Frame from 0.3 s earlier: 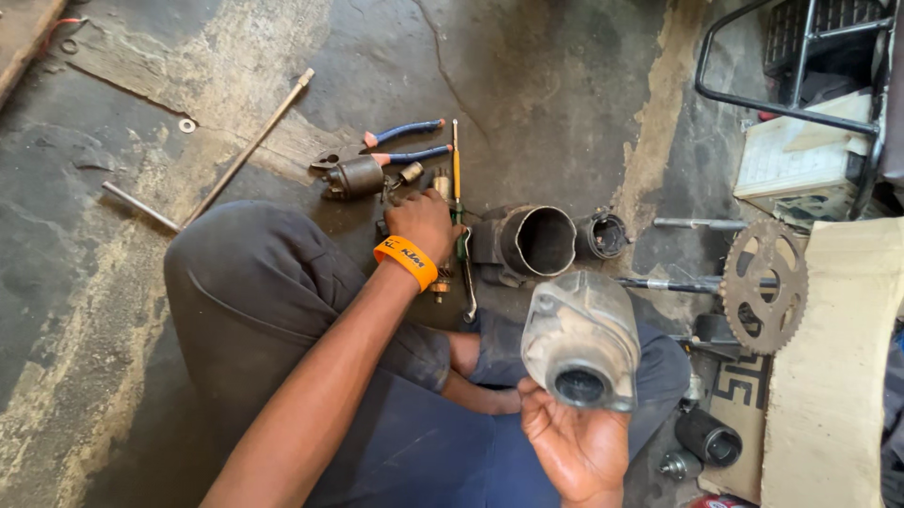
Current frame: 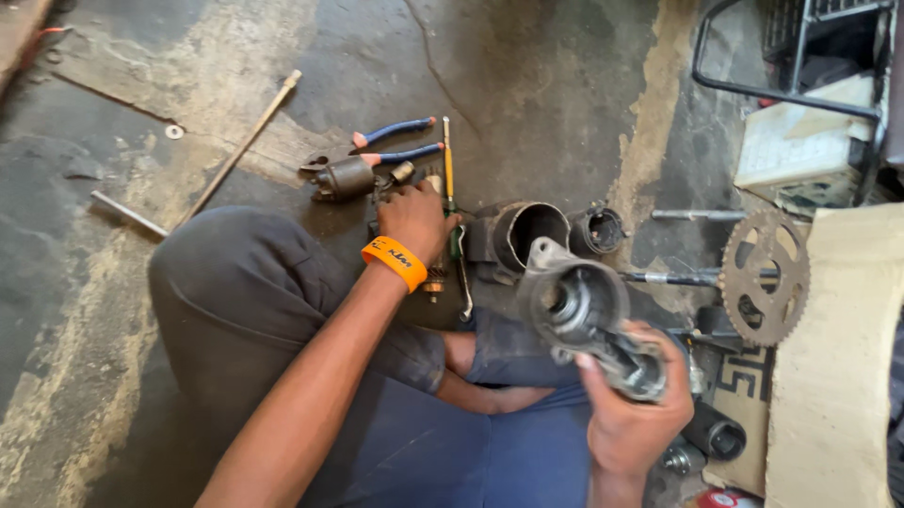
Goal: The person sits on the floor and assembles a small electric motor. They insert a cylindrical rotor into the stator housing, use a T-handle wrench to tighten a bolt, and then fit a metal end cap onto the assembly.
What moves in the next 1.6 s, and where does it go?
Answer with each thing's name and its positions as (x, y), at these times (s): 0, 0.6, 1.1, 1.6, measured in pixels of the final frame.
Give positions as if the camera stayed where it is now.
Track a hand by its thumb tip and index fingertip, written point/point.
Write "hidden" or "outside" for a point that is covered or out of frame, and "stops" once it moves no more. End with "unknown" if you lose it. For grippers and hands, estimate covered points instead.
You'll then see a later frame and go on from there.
grey cast metal motor end housing: (590, 320) (590, 283) (574, 241) (573, 242)
left hand: (457, 221)/(421, 197) (459, 223)/(423, 202) (460, 218)/(422, 201) (462, 240)/(420, 163)
right hand: (580, 360)/(631, 332) (586, 311)/(623, 290) (578, 268)/(609, 235) (579, 267)/(608, 224)

